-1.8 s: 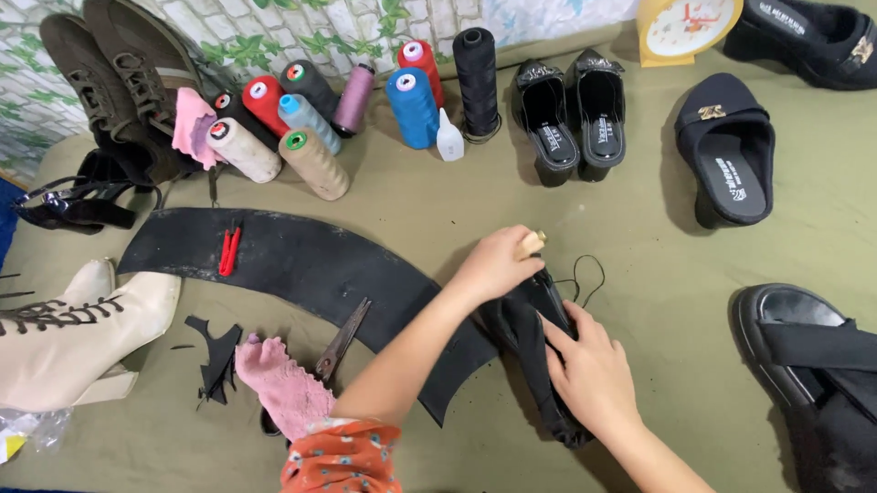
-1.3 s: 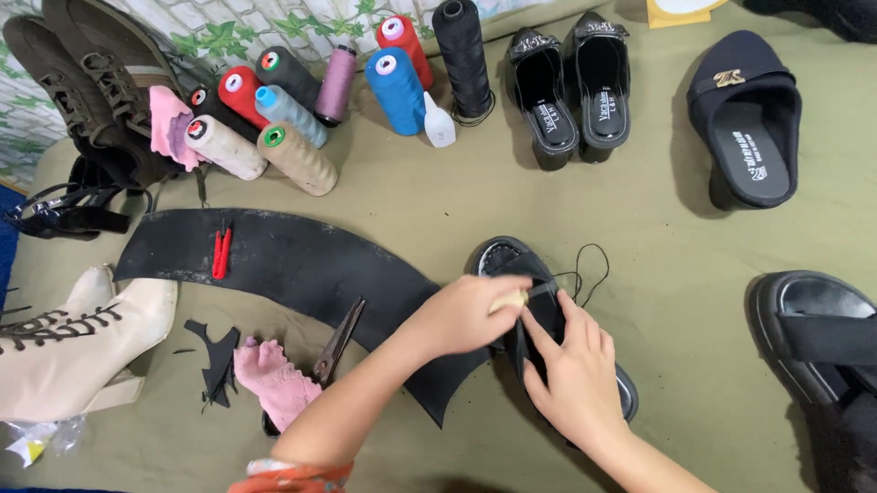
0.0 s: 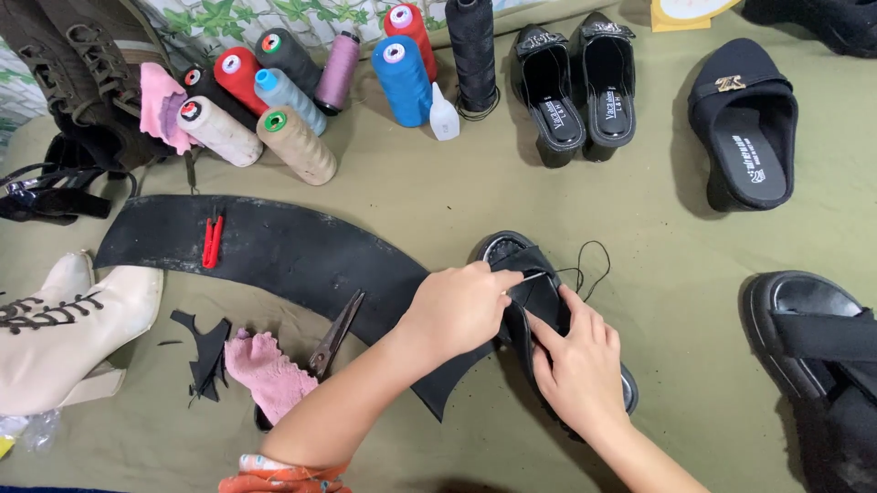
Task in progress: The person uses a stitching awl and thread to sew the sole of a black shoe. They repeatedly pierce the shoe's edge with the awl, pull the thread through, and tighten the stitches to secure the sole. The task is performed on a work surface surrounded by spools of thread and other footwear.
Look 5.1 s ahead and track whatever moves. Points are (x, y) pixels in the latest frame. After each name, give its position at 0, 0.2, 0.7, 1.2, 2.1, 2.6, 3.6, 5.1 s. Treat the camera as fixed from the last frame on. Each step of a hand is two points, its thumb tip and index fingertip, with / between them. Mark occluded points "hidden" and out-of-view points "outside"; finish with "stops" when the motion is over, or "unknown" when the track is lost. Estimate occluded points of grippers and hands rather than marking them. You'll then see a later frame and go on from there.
wooden-handled stitching awl: (504, 288) (507, 298) (506, 295) (506, 294) (530, 285) (538, 267) (524, 286) (517, 290)
left hand: (499, 295)/(521, 280) (499, 307)/(520, 294) (496, 303)/(515, 296) (487, 305)/(507, 299) (478, 298)/(502, 294) (488, 286)/(508, 278) (478, 300)/(493, 302) (475, 309)/(487, 306)
right hand: (545, 345)/(526, 317) (543, 345)/(527, 319) (544, 345)/(526, 316) (545, 346)/(527, 317) (538, 345)/(541, 297) (538, 345)/(525, 307) (537, 348)/(525, 308) (543, 320)/(568, 288)

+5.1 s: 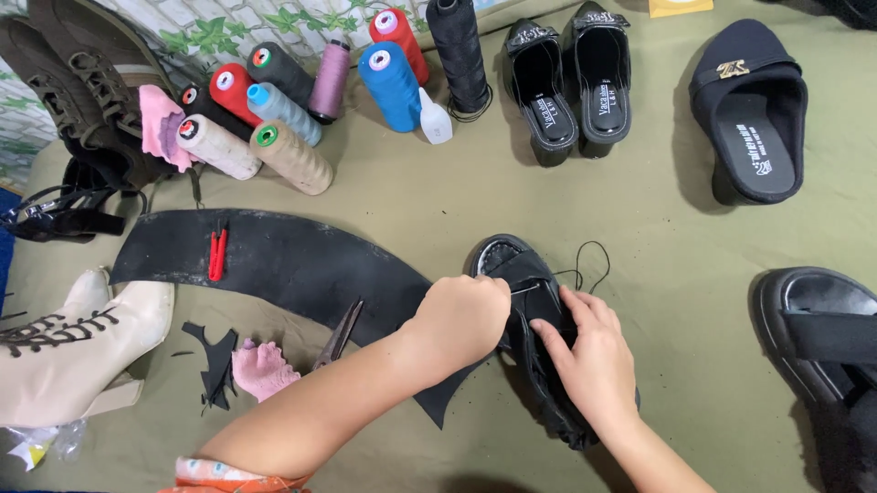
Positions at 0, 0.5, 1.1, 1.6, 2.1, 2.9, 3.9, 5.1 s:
black cross-strap sandal: (543, 337) (540, 337) (536, 333) (539, 330) (533, 326) (533, 321) (534, 325) (542, 319)
wooden-handled stitching awl: (511, 294) (510, 293) (509, 290) (514, 286) (515, 289) (515, 280) (518, 286) (535, 273)
left hand: (469, 315)/(481, 312) (478, 313)/(483, 314) (500, 305)/(485, 309) (505, 299)/(495, 311) (503, 302)/(496, 311) (512, 290)/(496, 302) (510, 298)/(499, 305) (536, 277)/(520, 294)
right hand: (537, 325)/(564, 291) (538, 325)/(562, 292) (538, 321)/(561, 294) (541, 321)/(561, 292) (545, 320)/(561, 292) (548, 321)/(560, 289) (548, 322)/(560, 290) (555, 316)/(568, 286)

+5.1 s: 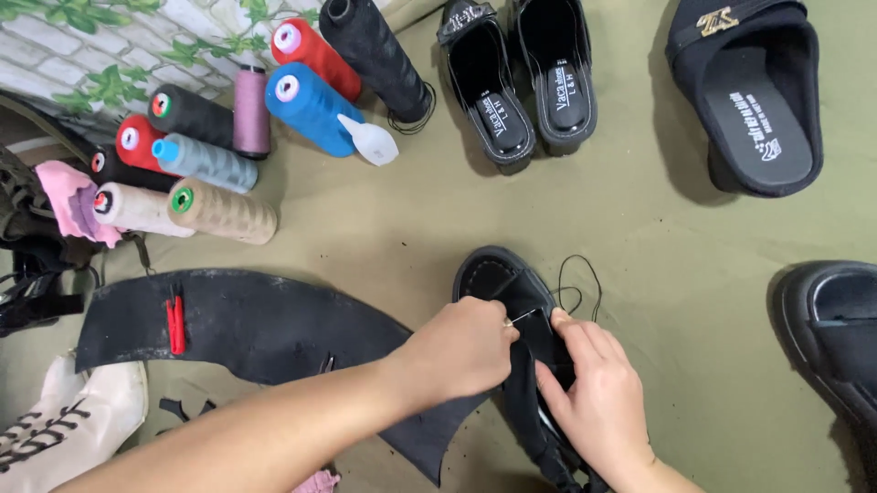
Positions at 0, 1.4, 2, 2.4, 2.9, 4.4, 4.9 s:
black cross-strap sandal: (526, 370) (544, 414) (522, 461) (520, 457) (518, 454) (546, 426) (529, 432)
wooden-handled stitching awl: (508, 323) (502, 360) (459, 426) (458, 422) (461, 421) (478, 415) (477, 414)
length of black thread: (577, 285) (577, 285) (574, 306) (554, 259) (546, 339) (533, 352) outside
left hand: (509, 331)/(494, 351) (509, 365)/(489, 365) (469, 437)/(456, 410) (468, 434)/(455, 411) (470, 432)/(457, 410) (490, 427)/(473, 416) (486, 427)/(473, 410)
right hand: (541, 363)/(551, 324) (569, 386)/(559, 361) (560, 390)/(555, 394) (559, 234)/(542, 284) (506, 334)/(484, 337) (569, 353)/(527, 336) (497, 427)/(546, 333)

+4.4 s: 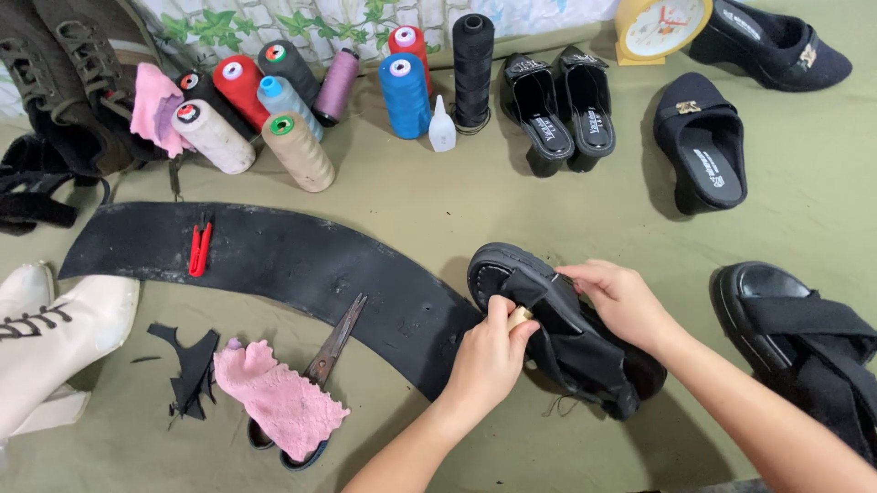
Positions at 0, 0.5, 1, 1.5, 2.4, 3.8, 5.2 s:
black cross-strap sandal: (567, 333) (555, 331) (559, 334) (558, 344) (555, 337) stops
wooden-handled stitching awl: (519, 316) (523, 309) (536, 294) (525, 312) (520, 310) (507, 337) (501, 337)
length of black thread: (562, 278) (574, 408) hidden hidden hidden hidden hidden
left hand: (531, 323)/(512, 321) (533, 314)/(517, 311) (548, 308)/(519, 315) (529, 314)/(517, 338) (528, 324)/(506, 335) (501, 324)/(511, 354) (498, 335)/(521, 342)
right hand: (586, 284)/(553, 273) (530, 331)/(567, 273) (537, 316)/(582, 308) (541, 319)/(580, 312) (529, 318)/(567, 293) (525, 313)/(561, 298) (525, 315)/(560, 307)

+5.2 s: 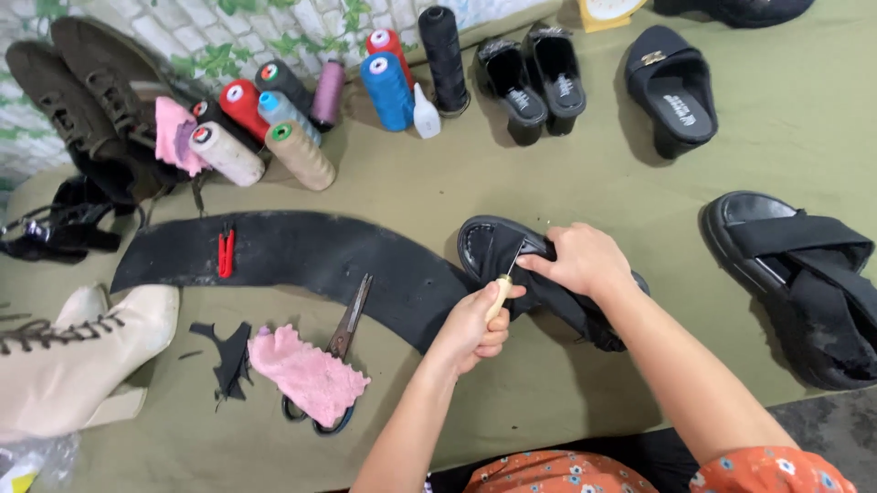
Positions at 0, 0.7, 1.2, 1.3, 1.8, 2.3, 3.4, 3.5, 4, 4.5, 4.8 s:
wooden-handled stitching awl: (500, 290) (509, 292) (507, 279) (509, 281) (507, 273) (503, 268) (491, 261) (488, 258) (493, 259) (489, 264) (478, 230)
length of black thread: hidden hidden (561, 227) (570, 233) (556, 227) (546, 236) (536, 233) stops
left hand: (496, 288)/(520, 295) (507, 299)/(515, 301) (505, 276)/(519, 289) (507, 277)/(520, 291) (508, 274)/(511, 285) (509, 270)/(505, 272) (491, 273)/(486, 256) (489, 270)/(484, 255) (498, 269)/(496, 249) (490, 275)/(488, 254) (502, 249)/(472, 244)
right hand: (519, 268)/(555, 260) (527, 264)/(556, 258) (595, 215)/(585, 205) (603, 212)/(594, 201) (575, 230)/(572, 223) (548, 245)/(544, 235) (539, 242)/(539, 238) (540, 243)/(539, 239) (544, 243)/(541, 231) (536, 241)/(537, 234) (543, 237)/(543, 234)

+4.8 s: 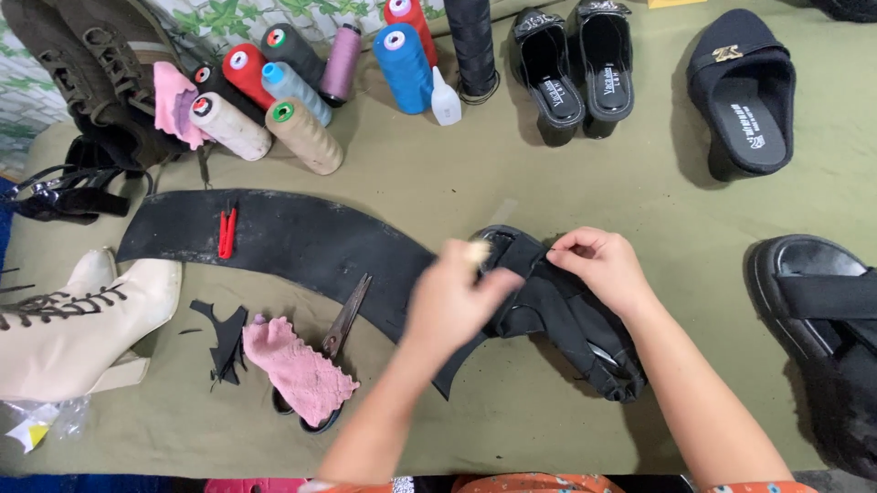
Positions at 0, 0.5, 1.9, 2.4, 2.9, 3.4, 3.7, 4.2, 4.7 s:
wooden-handled stitching awl: (477, 252) (506, 232) (531, 252) (545, 247) (456, 160) (519, 220) (542, 236) (527, 224) (526, 220)
length of black thread: (548, 249) (550, 255) (554, 251) (556, 247) (519, 228) (547, 248) (554, 253) (545, 237) (545, 243)
left hand: (500, 278)/(471, 265) (502, 246)/(506, 247) (524, 277)/(515, 275) (534, 270)/(525, 266) (498, 185)/(485, 177) (536, 248)/(529, 226) (549, 256)/(538, 246) (539, 251)/(525, 239) (536, 252)/(526, 242)

